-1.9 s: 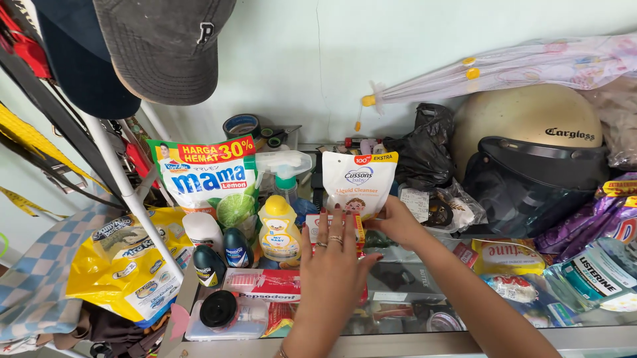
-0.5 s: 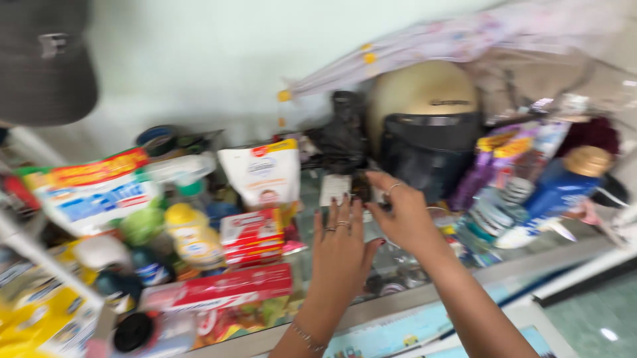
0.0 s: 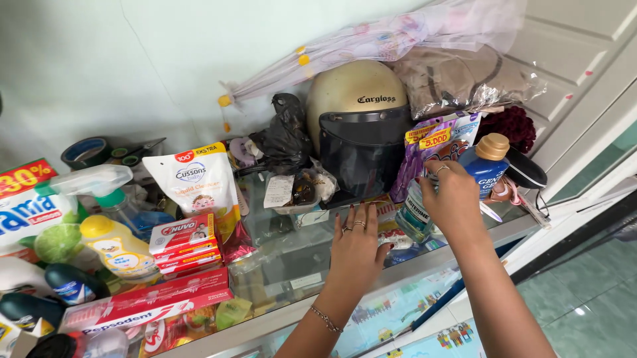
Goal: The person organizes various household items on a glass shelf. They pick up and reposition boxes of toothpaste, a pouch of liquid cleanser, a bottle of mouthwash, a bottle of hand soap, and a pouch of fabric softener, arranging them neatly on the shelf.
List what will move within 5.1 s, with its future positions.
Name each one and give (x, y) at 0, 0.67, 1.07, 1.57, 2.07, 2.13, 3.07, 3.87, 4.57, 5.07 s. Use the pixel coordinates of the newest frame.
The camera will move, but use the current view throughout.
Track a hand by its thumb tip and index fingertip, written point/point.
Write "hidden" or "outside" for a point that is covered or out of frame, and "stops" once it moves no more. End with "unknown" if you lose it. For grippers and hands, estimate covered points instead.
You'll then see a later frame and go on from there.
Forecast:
Listerine mouthwash bottle: (419, 207) (307, 224) (274, 232) (279, 224) (281, 228) (281, 228) (282, 250) (275, 227) (271, 227) (267, 224)
left hand: (388, 246)/(370, 204) (301, 236)/(278, 203) (262, 237)/(252, 210) (265, 220)/(259, 214) (275, 229)/(266, 231) (273, 229)/(267, 234) (263, 233)/(285, 235) (263, 234)/(264, 229) (263, 231)/(256, 220) (262, 238)/(240, 213)
right hand: (422, 178)/(427, 163) (302, 210)/(291, 194) (268, 212)/(262, 188) (282, 218)/(283, 202) (299, 209)/(285, 214) (296, 212)/(284, 214) (281, 245)/(286, 193) (277, 230)/(278, 212) (272, 235)/(274, 209) (270, 243)/(273, 206)

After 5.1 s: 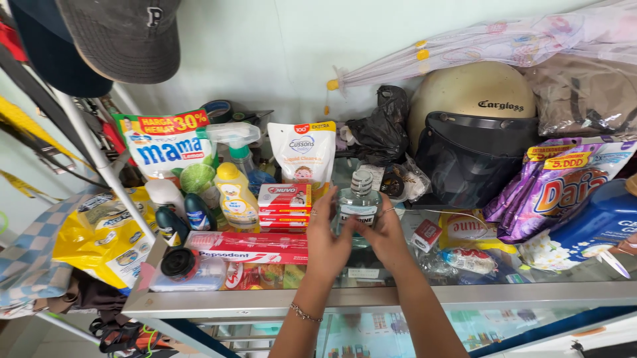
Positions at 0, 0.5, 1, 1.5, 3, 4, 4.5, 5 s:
Listerine mouthwash bottle: (358, 206) (342, 196) (330, 189) (330, 182) stops
blue Gentle Gen bottle with gold cap: (589, 227) (589, 227) (589, 227) (589, 227) (574, 217) (375, 216) (374, 212) (373, 211)
left hand: (350, 217)/(336, 188) (327, 202)/(326, 175) (305, 190)/(310, 166) (335, 190)/(318, 153) (571, 231)/(537, 193) (369, 214)/(345, 195) (384, 206)/(354, 178) (383, 207)/(356, 180)
right hand: (353, 225)/(363, 191) (346, 223)/(353, 201) (333, 209)/(342, 194) (344, 209)/(352, 187) (594, 227)/(589, 205) (410, 199)/(384, 191) (412, 182)/(389, 175) (402, 184)/(387, 181)

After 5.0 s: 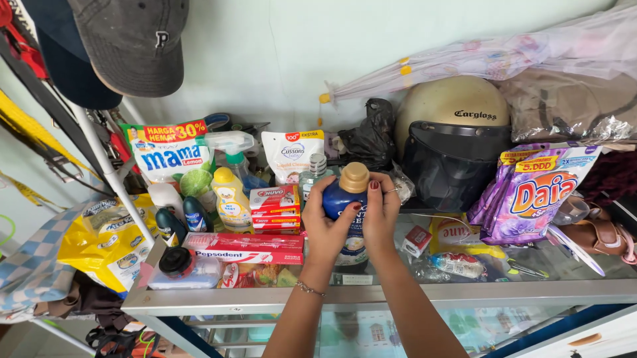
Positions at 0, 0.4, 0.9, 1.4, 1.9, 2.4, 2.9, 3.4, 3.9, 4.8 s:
blue Gentle Gen bottle with gold cap: (350, 209) (351, 206) (350, 205) (326, 190) (322, 193) (355, 205) (358, 208) (345, 207) (331, 207) (324, 197)
left hand: (358, 204)/(334, 181) (356, 213)/(333, 201) (343, 218)/(322, 199) (315, 207)/(295, 171) (327, 220)/(287, 169) (357, 247)/(337, 221) (340, 229)/(327, 201) (360, 226)/(324, 189) (296, 221)/(287, 197) (287, 256)/(278, 229)
right hand: (375, 184)/(363, 182) (364, 210)/(364, 197) (350, 223)/(354, 208) (318, 222)/(332, 190) (316, 240)/(332, 201) (380, 216)/(357, 209) (383, 216)/(358, 210) (365, 227)/(354, 216) (327, 247)/(345, 210) (317, 232)/(340, 202)

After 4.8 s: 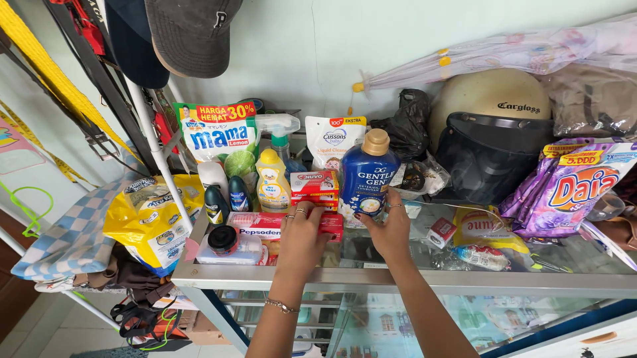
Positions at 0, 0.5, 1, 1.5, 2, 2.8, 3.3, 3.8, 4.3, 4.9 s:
purple Daia detergent pouch: (577, 190) (577, 190) (577, 190) (577, 190) (589, 193) (595, 221) (490, 223) (449, 222) (441, 217) (452, 216)
left hand: (331, 236)/(323, 210) (320, 203)/(328, 166) (314, 200)/(323, 170) (488, 229)/(485, 201) (555, 227)/(537, 216) (544, 225)/(528, 210) (453, 225)/(446, 232) (445, 268)/(429, 225) (442, 263)/(424, 223) (426, 259)/(423, 226)
right hand: (358, 215)/(382, 186) (357, 214)/(381, 184) (356, 215)/(380, 184) (509, 206)/(534, 191) (577, 212)/(606, 202) (563, 227)/(600, 223) (485, 257)/(506, 224) (448, 241)/(446, 230) (447, 270)/(446, 235) (426, 298)/(416, 261)

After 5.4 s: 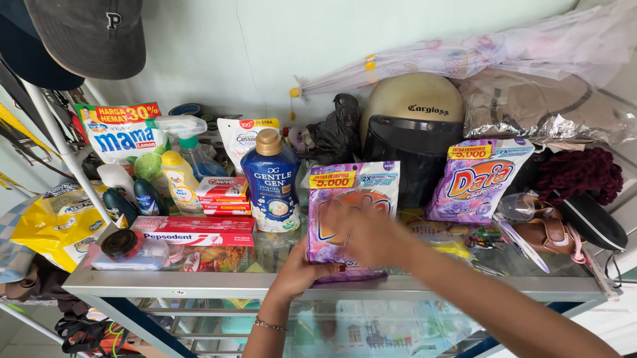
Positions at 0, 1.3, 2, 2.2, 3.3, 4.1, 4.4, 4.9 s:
purple Daia detergent pouch: (352, 219) (339, 218) (363, 210) (364, 211) (347, 220) (330, 219) (319, 215) (314, 218)
left hand: (336, 269)/(331, 229) (338, 266)/(335, 237) (378, 221)/(376, 173) (366, 193)/(364, 150) (336, 190)/(337, 161) (325, 263)/(328, 228) (282, 235)/(306, 224) (296, 232)/(319, 222)
right hand: (333, 251)/(319, 216) (359, 217)/(372, 184) (385, 225)/(366, 206) (392, 197)/(367, 177) (354, 188)/(345, 163) (348, 222)/(341, 195) (292, 306)/(286, 266) (331, 229)/(336, 195)

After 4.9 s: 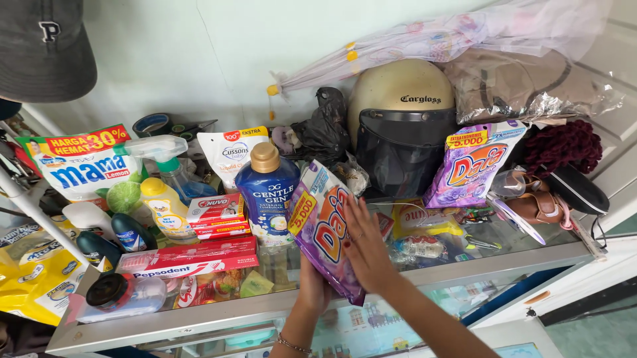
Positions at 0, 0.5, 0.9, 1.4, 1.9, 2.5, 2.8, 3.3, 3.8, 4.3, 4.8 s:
purple Daia detergent pouch: (326, 229) (329, 233) (358, 222) (306, 229) (291, 228) (278, 225) stops
purple Daia detergent pouch: (475, 165) (475, 165) (475, 165) (475, 165) (475, 165) (475, 165) (480, 169) (477, 188) (334, 231) (224, 248) (215, 248)
left hand: (306, 243)/(327, 228) (299, 245)/(330, 230) (361, 277)/(340, 242) (281, 252)/(277, 238) (253, 246)/(245, 228) (352, 245)/(342, 223) (439, 194)/(427, 173) (441, 200)/(436, 188) (323, 254)/(289, 230) (194, 265)/(175, 252) (175, 262)/(151, 237)
right hand: (348, 239)/(348, 203) (351, 232)/(357, 200) (377, 223)/(383, 219) (317, 267)/(325, 239) (301, 260)/(314, 231) (386, 212)/(392, 195) (501, 170)/(519, 163) (500, 193)/(496, 190) (371, 229)/(366, 228) (202, 282)/(241, 235) (206, 272)/(217, 243)

